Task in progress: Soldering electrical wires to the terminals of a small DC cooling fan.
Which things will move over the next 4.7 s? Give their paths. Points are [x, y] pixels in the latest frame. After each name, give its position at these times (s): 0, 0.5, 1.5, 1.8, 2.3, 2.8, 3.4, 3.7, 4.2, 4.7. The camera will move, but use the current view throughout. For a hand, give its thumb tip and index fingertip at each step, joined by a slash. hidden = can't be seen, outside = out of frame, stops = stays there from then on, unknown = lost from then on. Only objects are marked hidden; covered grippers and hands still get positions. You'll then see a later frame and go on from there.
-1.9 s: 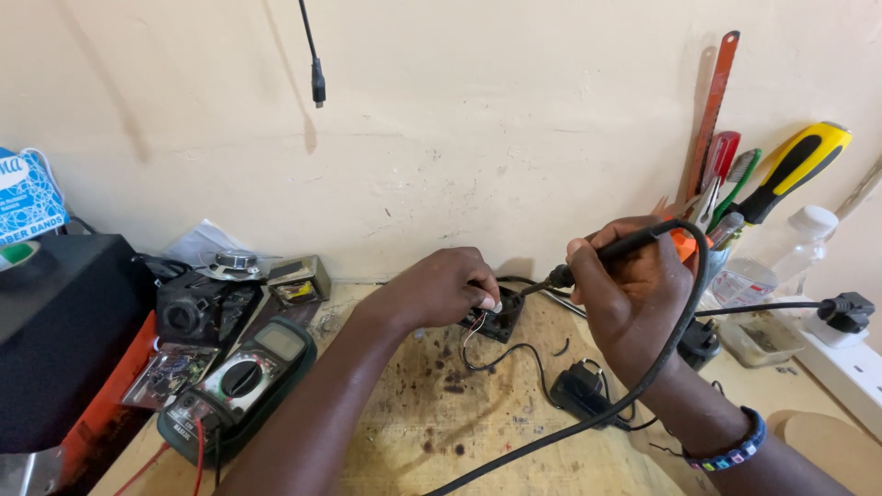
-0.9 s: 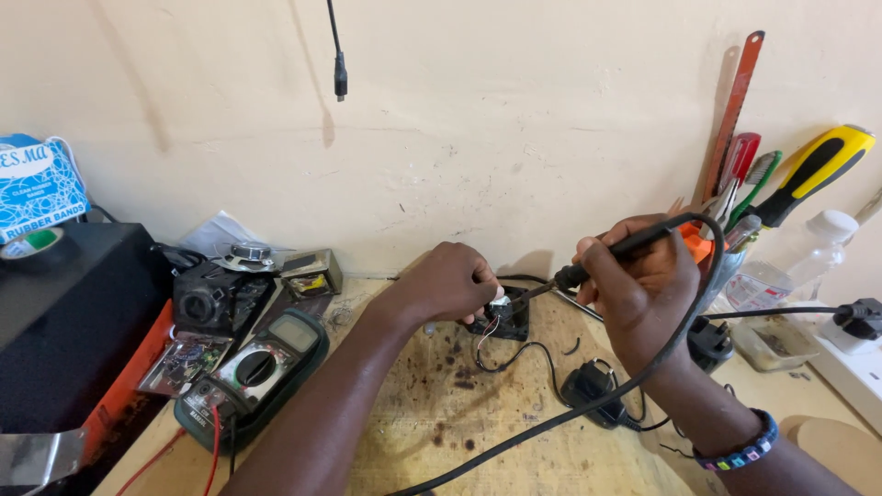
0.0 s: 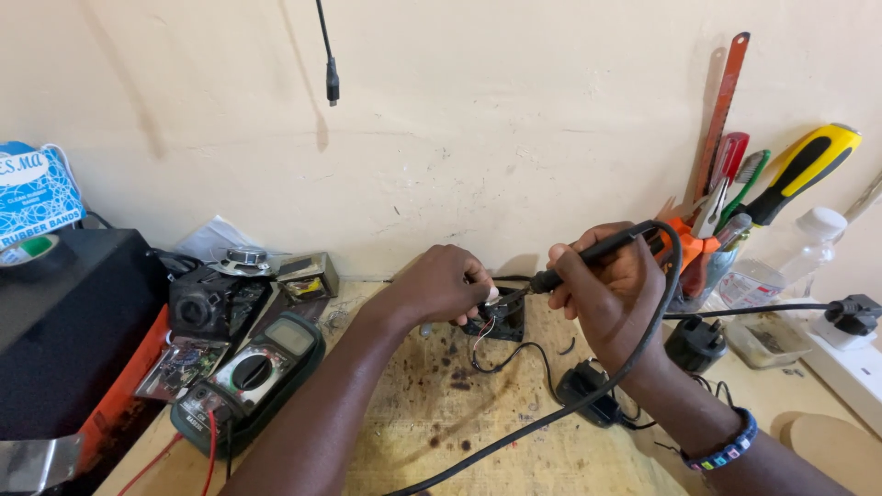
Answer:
black soldering iron: [562, 273] [564, 271] [561, 274] [562, 274] [560, 276] [578, 267] [586, 265] [587, 265] [582, 271] [588, 265]
short translucent gray stick: [425, 331] [425, 331] [425, 331] [425, 331] [425, 331] [425, 331] [424, 323] [448, 305] [481, 309] [502, 298]
left hand: [486, 289]/[490, 290] [485, 289]/[490, 288] [486, 288]/[490, 289] [487, 289]/[491, 289] [487, 288]/[491, 289] [484, 287]/[492, 290] [414, 336]/[432, 320] [445, 309]/[442, 295] [475, 299]/[474, 300] [497, 288]/[499, 293]
right hand: [560, 249]/[575, 251] [562, 248]/[578, 249] [559, 253]/[573, 254] [559, 250]/[574, 253] [557, 253]/[570, 256] [575, 242]/[593, 244] [586, 238]/[600, 238] stops

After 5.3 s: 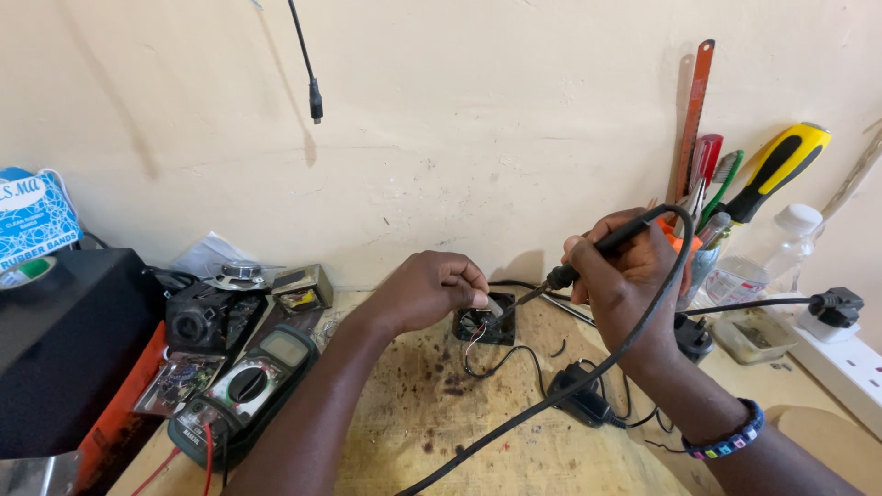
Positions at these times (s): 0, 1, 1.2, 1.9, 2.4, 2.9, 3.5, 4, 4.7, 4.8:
black soldering iron: [576, 266] [559, 278] [558, 279] [557, 282] [553, 284] stops
right hand: [571, 239]/[584, 238] [550, 259]/[568, 257] [552, 258]/[569, 257] [550, 262]/[567, 263] [545, 262]/[560, 264] [544, 265]/[561, 266] [544, 265]/[559, 268] stops

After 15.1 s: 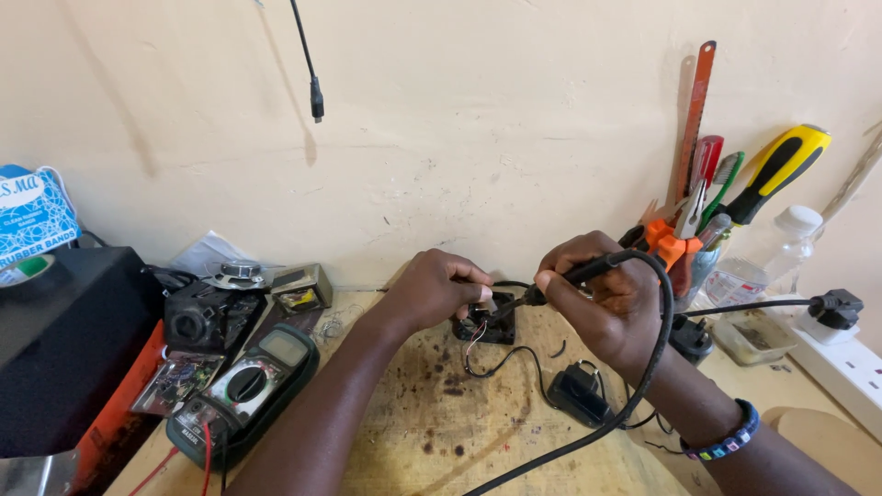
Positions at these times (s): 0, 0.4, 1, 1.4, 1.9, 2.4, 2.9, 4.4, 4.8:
short translucent gray stick: [488, 303] [488, 302] [488, 303] [487, 303] [487, 303] [487, 304] [487, 300] [388, 337] hidden
left hand: [481, 293]/[493, 284] [482, 291]/[493, 283] [485, 294]/[492, 286] [482, 293]/[490, 287] [485, 294]/[492, 287] [481, 294]/[490, 287] [477, 293]/[487, 288] [390, 325]/[399, 324] [481, 293]/[488, 294]
right hand: [541, 271]/[557, 276] [542, 269]/[558, 277] [539, 269]/[553, 278] [544, 266]/[559, 272] [543, 266]/[558, 271] [540, 268]/[556, 275] [553, 259]/[568, 266] stops

